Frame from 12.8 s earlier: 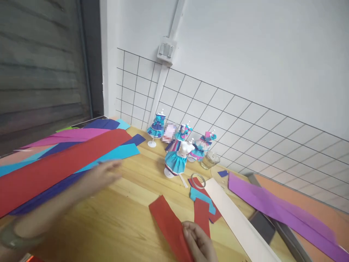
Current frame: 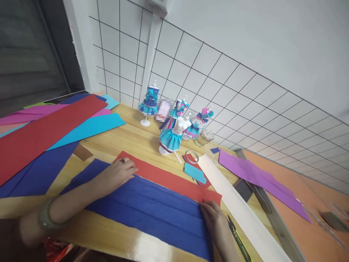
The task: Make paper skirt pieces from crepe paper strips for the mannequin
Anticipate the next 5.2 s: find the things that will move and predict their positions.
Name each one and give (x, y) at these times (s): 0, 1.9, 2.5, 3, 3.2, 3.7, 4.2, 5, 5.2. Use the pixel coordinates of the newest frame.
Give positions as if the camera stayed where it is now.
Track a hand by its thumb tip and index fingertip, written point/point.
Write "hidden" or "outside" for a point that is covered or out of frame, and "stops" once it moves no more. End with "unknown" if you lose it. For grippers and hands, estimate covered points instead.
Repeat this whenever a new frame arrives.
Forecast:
wide dark blue crepe paper strip: (146, 207) (144, 193) (143, 191) (141, 191) stops
left hand: (137, 176)/(139, 177) (131, 214)/(132, 212) (173, 234)/(171, 228) (186, 222)/(182, 230) (186, 222)/(184, 227) (185, 221)/(180, 224) (185, 218)/(179, 223) stops
right hand: (202, 207)/(198, 206) (205, 229)/(199, 226) (215, 235)/(209, 231) (217, 231)/(214, 236) (217, 230)/(215, 237) stops

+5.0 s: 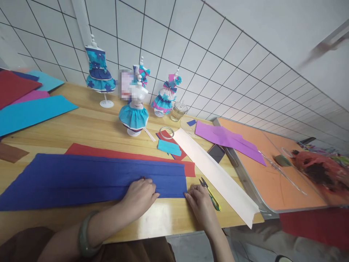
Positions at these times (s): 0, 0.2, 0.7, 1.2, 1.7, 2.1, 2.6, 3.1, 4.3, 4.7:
wide dark blue crepe paper strip: (102, 180) (102, 180) (102, 180) (101, 180) (100, 180) (100, 179) (100, 179) (112, 178) (111, 181) (110, 181)
left hand: (157, 192)/(152, 197) (157, 192)/(151, 198) (156, 193)/(151, 197) (156, 194)/(152, 196) (156, 194)/(152, 197) (156, 193)/(152, 196) (154, 194)/(150, 196) (98, 199)/(109, 201) (74, 195)/(63, 205) (75, 194)/(63, 205)
right hand: (187, 193)/(188, 199) (187, 193)/(188, 200) (186, 193)/(190, 202) (178, 210)/(173, 198) (152, 221)/(158, 199) (159, 217)/(169, 197) (162, 214)/(170, 196) (160, 216)/(169, 199) stops

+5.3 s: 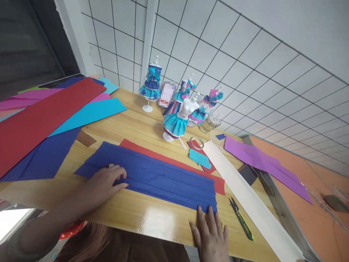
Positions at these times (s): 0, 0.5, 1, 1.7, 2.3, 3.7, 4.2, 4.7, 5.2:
left hand: (126, 182)/(123, 181) (133, 195)/(146, 193) (157, 243)/(171, 218) (156, 245)/(169, 210) (165, 251)/(174, 212) (164, 243)/(174, 211) (164, 243)/(174, 212) (141, 207)/(147, 196) (127, 187)/(123, 191)
right hand: (190, 226)/(198, 210) (191, 226)/(198, 210) (190, 226)/(197, 209) (191, 226)/(199, 210) (191, 226)/(200, 207) (171, 228)/(181, 206) (174, 226)/(185, 205) unknown

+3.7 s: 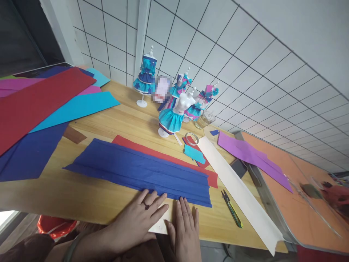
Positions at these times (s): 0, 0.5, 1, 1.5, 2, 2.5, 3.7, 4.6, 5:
wide dark blue crepe paper strip: (143, 171) (143, 172) (144, 175) (146, 175) (146, 175) (149, 177) stops
left hand: (160, 237)/(169, 206) (160, 238)/(169, 207) (136, 204)/(142, 193) (121, 184)/(117, 189) (114, 186)/(105, 190) (92, 183)/(84, 186) (79, 179)/(73, 185) (74, 185)/(70, 190) (74, 184)/(79, 181)

